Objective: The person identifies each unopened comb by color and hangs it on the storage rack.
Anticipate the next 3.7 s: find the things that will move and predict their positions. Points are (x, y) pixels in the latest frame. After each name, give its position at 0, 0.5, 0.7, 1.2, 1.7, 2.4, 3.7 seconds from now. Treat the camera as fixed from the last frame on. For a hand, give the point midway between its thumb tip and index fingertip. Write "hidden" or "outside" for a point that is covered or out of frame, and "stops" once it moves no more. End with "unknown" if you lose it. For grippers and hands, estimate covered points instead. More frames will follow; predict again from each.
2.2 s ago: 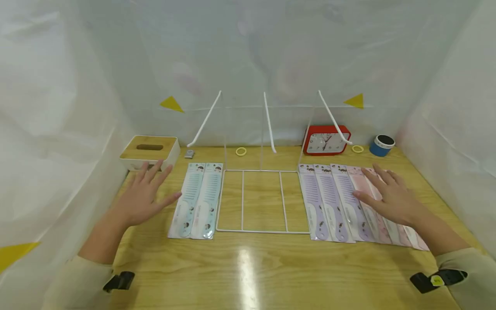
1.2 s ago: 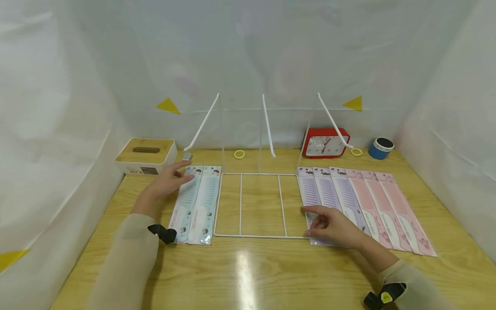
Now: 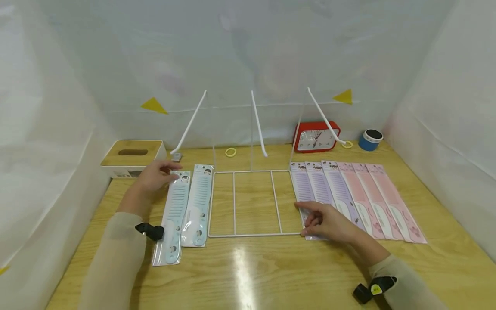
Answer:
light blue packaged comb: (173, 216) (162, 235) (162, 239) (179, 207) (185, 200) (189, 196) (214, 140)
left hand: (181, 173) (167, 177) (163, 181) (154, 170) (160, 158) (166, 153) (195, 105)

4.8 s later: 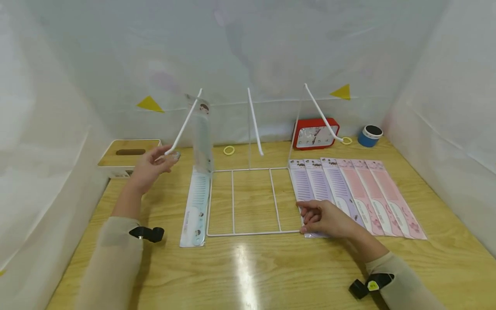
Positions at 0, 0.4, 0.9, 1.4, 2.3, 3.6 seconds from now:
light blue packaged comb: (197, 207) (197, 207) (196, 210) (192, 235) (174, 214) (204, 150)
left hand: (178, 153) (192, 170) (195, 172) (183, 189) (151, 166) (189, 116)

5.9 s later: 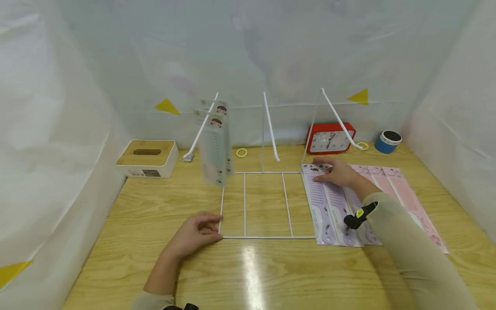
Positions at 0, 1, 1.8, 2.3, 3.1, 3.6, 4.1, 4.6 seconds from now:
purple packaged comb: (319, 205) (320, 205) (325, 209) (331, 215) (282, 205) (277, 198) (269, 159) (264, 140)
right hand: (315, 170) (316, 163) (334, 153) (354, 174) (294, 168) (286, 154) (279, 123) (274, 101)

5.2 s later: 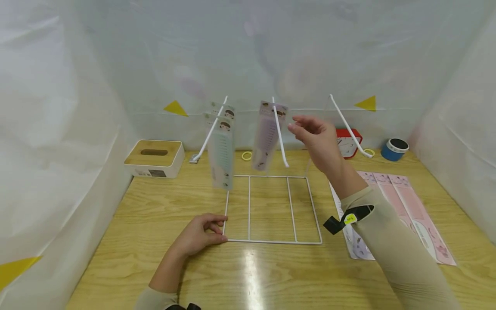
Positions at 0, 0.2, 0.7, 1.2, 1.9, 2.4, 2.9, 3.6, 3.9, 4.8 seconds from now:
purple packaged comb: (353, 233) (353, 233) (353, 233) (353, 233) (352, 217) (356, 218) (344, 212) (352, 212) (348, 216) (293, 210)
right hand: (293, 123) (300, 139) (320, 163) (331, 170) (338, 177) (340, 170) (346, 160) (366, 162) (363, 174) (302, 176)

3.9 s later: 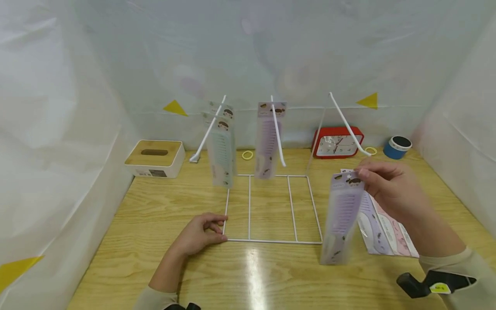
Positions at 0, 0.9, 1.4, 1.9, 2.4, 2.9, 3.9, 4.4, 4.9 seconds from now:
purple packaged comb: (342, 216) (284, 210) (280, 204) (276, 181) (269, 152) stops
purple packaged comb: (372, 224) (372, 224) (372, 224) (372, 224) (372, 224) (372, 224) (372, 224) (372, 224) (368, 215)
right hand: (363, 173) (300, 175) (296, 165) (290, 143) (283, 115) (286, 112) (315, 177) (334, 180) (351, 177)

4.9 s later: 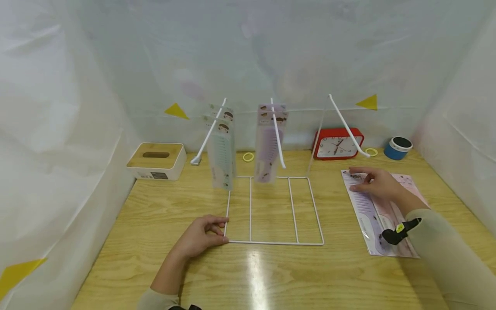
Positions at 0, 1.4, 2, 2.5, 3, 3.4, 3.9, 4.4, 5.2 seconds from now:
purple packaged comb: (367, 214) (365, 218) (352, 218) (337, 222) hidden (286, 203) (278, 191) (267, 170) (263, 158)
right hand: (352, 179) (361, 163) (355, 164) (354, 177) (321, 190) (299, 177) (294, 166) (287, 141) (284, 126)

